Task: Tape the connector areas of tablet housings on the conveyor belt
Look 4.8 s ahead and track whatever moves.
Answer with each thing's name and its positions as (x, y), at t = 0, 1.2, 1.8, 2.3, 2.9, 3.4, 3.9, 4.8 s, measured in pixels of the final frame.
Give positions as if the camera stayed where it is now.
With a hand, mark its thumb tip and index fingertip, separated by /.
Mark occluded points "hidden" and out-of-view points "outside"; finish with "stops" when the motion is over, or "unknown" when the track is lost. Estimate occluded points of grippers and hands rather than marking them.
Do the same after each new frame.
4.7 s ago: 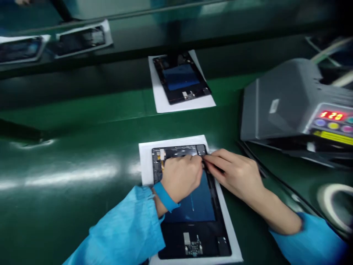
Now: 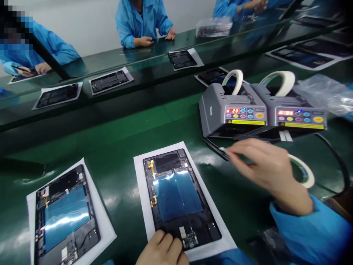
small piece of white tape: (222, 149) (189, 165) (189, 165) (189, 166) (189, 169) (189, 170) (190, 167) (185, 158)
left hand: (186, 247)/(178, 259) (183, 161)/(184, 163) (184, 160)/(185, 163) (183, 160)/(183, 163) (183, 160)/(183, 164) (183, 162)/(183, 165) stops
right hand: (225, 152)/(224, 153) (194, 162)/(188, 158) (193, 162)/(187, 158) (193, 163)/(187, 158) (190, 166)/(186, 158) (192, 167)/(188, 161) (193, 164)/(188, 158) (188, 156)/(187, 154)

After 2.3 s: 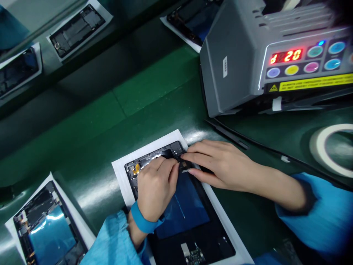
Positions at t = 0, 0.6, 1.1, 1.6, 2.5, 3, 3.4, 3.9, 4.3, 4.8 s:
small piece of white tape: (185, 171) (186, 173) (186, 176) (187, 174) (179, 158) (178, 159) (173, 162) (175, 158) stops
narrow strip of white tape: hidden hidden hidden hidden hidden hidden hidden outside outside (211, 254)
left hand: (176, 164)/(177, 166) (176, 165)/(178, 167) (176, 166)/(177, 169) (176, 167)/(177, 170) (175, 166)/(175, 171) (174, 166)/(175, 171) (171, 166)/(173, 171) (169, 164)/(172, 167) (168, 167)/(171, 170) (132, 211)/(128, 195)
right hand: (190, 169)/(182, 159) (188, 171)/(180, 158) (189, 174)/(183, 163) (191, 172)/(183, 161) (183, 159)/(181, 153) (181, 160)/(180, 159) (181, 166)/(178, 164) outside outside (232, 249)/(210, 239)

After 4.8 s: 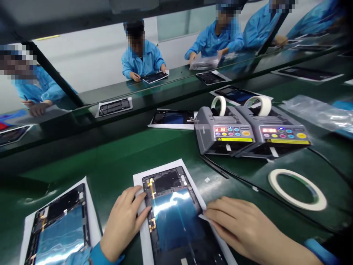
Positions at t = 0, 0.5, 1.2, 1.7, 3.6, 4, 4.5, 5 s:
open black tablet housing on white sheet: (174, 119) (174, 119) (174, 119) (174, 119) (174, 119) (143, 140) (164, 205) (169, 237)
narrow strip of white tape: (203, 217) (151, 179) (147, 182) hidden hidden hidden hidden hidden
left hand: (149, 206)/(148, 194) (158, 206)/(153, 187) (157, 206)/(154, 188) (158, 207)/(153, 190) outside outside outside outside
right hand: (215, 215)/(204, 216) (154, 179)/(151, 177) (152, 181)/(152, 182) (153, 183)/(153, 185) unknown

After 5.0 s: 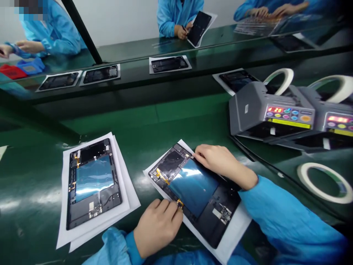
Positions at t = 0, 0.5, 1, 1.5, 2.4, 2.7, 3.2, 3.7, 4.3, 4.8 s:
open black tablet housing on white sheet: (194, 190) (197, 179) stops
small piece of white tape: (273, 131) (273, 131) (273, 131) (273, 131) (207, 146) (209, 149) (209, 156) (209, 159) (210, 160) (208, 149)
left hand: (178, 214)/(179, 212) (166, 192)/(172, 189) (209, 223)/(209, 216) unknown
right hand: (196, 155)/(200, 158) (212, 149)/(209, 147) (207, 139)/(201, 134) (281, 133)/(280, 127) (212, 146)/(207, 144) (214, 147)/(209, 146) (213, 153)/(208, 148) (212, 156)/(206, 149) (213, 157)/(207, 151) (211, 148)/(209, 146)

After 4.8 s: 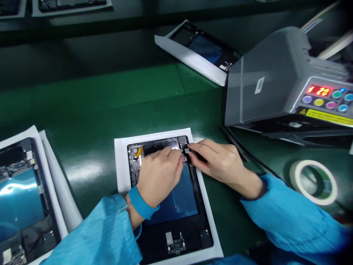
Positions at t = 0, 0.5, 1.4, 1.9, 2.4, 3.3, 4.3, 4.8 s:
narrow strip of white tape: hidden hidden hidden hidden hidden outside outside (223, 197)
left hand: (178, 157)/(177, 162) (178, 156)/(177, 161) (179, 157)/(177, 161) (180, 157)/(177, 161) (179, 159)/(177, 164) (178, 156)/(176, 160) (185, 182)/(180, 166) (141, 177)/(138, 158)
right hand: (191, 152)/(189, 147) (190, 151)/(188, 147) (190, 151)/(188, 147) (190, 152)/(186, 149) (189, 154)/(185, 155) (192, 160)/(185, 151) outside (231, 191)/(220, 185)

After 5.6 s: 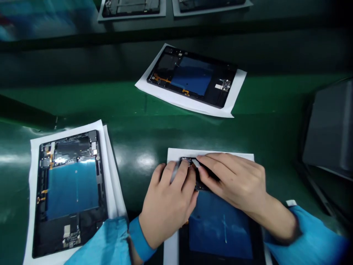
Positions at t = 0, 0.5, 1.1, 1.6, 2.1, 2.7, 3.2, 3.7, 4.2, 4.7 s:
open black tablet housing on white sheet: (191, 77) (191, 77) (191, 77) (172, 86) (176, 101) (225, 245) (217, 232) (229, 249) (241, 258) (241, 258)
left hand: (197, 190)/(194, 169) (195, 192)/(192, 173) (202, 207)/(191, 178) (198, 209)/(185, 179) (191, 197)/(186, 181) (184, 177)/(183, 157) (182, 172)/(176, 146) (186, 174)/(182, 156) (188, 173)/(183, 156) (185, 175)/(182, 157)
right hand: (203, 164)/(198, 160) (198, 168)/(195, 165) (206, 208)/(193, 191) (199, 104)/(193, 108) (211, 130)/(208, 136) outside outside outside outside outside/(348, 225)

